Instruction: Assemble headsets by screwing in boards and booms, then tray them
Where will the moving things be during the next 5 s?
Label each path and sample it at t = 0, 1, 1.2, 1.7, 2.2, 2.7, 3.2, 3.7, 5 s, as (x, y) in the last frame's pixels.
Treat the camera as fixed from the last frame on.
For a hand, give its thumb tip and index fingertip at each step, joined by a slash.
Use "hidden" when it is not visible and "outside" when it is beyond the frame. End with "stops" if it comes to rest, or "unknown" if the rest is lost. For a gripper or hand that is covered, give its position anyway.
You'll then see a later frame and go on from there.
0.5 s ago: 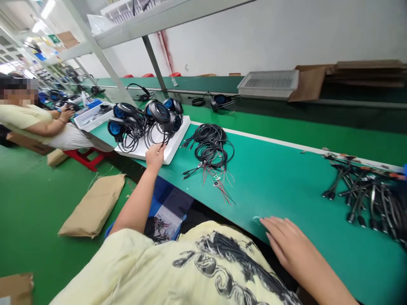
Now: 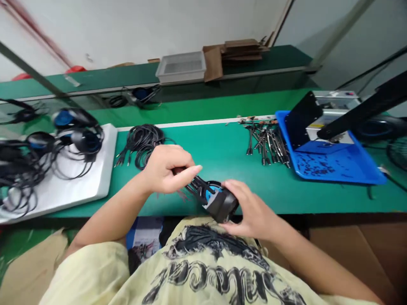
black and blue headset: (210, 195) (210, 177) (214, 171) (221, 163) (220, 160) stops
flexible microphone boom: hidden hidden hidden (237, 132) (217, 137) (224, 136) (219, 140) stops
left hand: (200, 165)/(188, 173) (215, 185)/(216, 178) (213, 181)/(219, 179) (208, 150)/(210, 147) (225, 148)/(225, 154) (228, 153)/(228, 150) (230, 160)/(231, 159) (232, 163)/(234, 158) (232, 164)/(231, 160)
right hand: (223, 221)/(225, 180) (268, 136)/(271, 133) (271, 134)/(271, 131) (239, 144)/(237, 148) (231, 140)/(224, 136) (240, 154)/(236, 153) (238, 165)/(235, 165) (235, 165)/(232, 164) (234, 166)/(233, 165)

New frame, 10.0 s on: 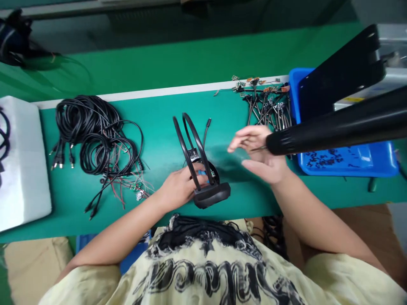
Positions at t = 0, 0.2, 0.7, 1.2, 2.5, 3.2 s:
black and blue headset: (202, 168) (198, 170) (186, 190) (178, 184) (169, 183) (178, 182)
flexible microphone boom: (205, 136) (206, 132) (232, 193) (238, 200) hidden hidden
black electric screwdriver: (337, 129) (351, 112) hidden hidden hidden hidden
left hand: (204, 183)/(208, 180) (203, 189)/(204, 185) (204, 212)/(212, 186) (207, 210)/(215, 187) (207, 207)/(212, 192) (212, 206)/(219, 183)
right hand: (240, 160)/(237, 135) (212, 152)/(199, 142) (256, 200)/(232, 189) (245, 210)/(225, 194) (227, 201)/(217, 186) (228, 202)/(219, 190)

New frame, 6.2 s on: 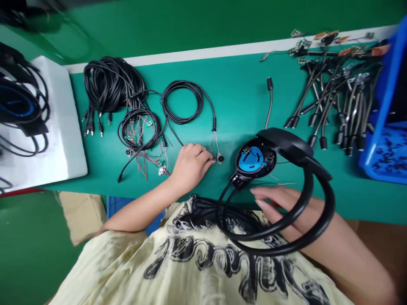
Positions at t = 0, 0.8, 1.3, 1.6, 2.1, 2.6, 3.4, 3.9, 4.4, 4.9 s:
black and blue headset: (273, 182) (274, 186) (275, 188) (273, 189) (259, 185) (229, 179) (229, 178) (229, 173) (223, 166) (223, 161)
flexible microphone boom: (270, 103) (272, 100) (274, 98) (276, 98) (275, 100) (225, 101) (226, 101) (230, 98) (227, 95) (229, 95)
left hand: (215, 163)/(210, 159) (239, 184)/(241, 163) (238, 177)/(237, 163) (235, 178)/(237, 161) (244, 166)/(248, 157) (251, 159)/(248, 150) (250, 159)/(252, 150) (250, 156)/(247, 152) (250, 157)/(250, 148) (247, 156)/(247, 146)
right hand: (254, 194)/(245, 185) (240, 171)/(235, 168) (232, 165)/(241, 166) (234, 163)/(240, 161) (264, 172)/(273, 168) (251, 160)/(253, 146) (252, 162)/(255, 143) (262, 134)/(256, 118) unknown

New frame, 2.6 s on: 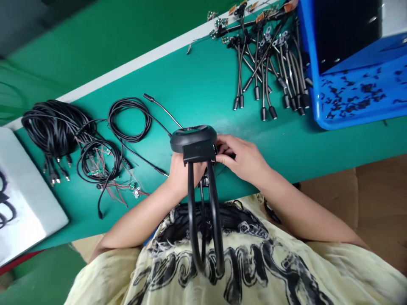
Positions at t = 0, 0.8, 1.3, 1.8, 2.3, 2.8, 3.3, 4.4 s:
black and blue headset: (198, 182) (196, 182) (192, 178) (187, 172) (184, 168) (189, 176) (193, 173) (192, 174)
black electric screwdriver: hidden hidden hidden hidden hidden hidden (340, 41) (310, 48)
right hand: (213, 156)/(210, 141) (214, 157)/(211, 137) (205, 131)/(194, 117) unknown

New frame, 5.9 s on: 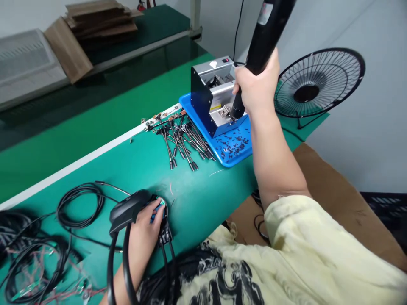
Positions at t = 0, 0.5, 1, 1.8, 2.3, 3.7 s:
black and blue headset: (140, 237) (149, 245) (148, 243) (146, 243) (150, 242) (164, 235)
black electric screwdriver: (259, 49) (167, 169) (140, 163) (129, 162) (153, 162) hidden
left hand: (164, 208)/(160, 202) (165, 209)/(158, 204) (164, 208)/(159, 202) (164, 208)/(160, 202) (164, 209)/(161, 203) (119, 227)/(127, 206)
right hand: (236, 72)/(249, 56) (140, 193)/(148, 166) (113, 198)/(123, 165) (116, 197)/(121, 172) (123, 190)/(138, 167) (165, 227)/(156, 213)

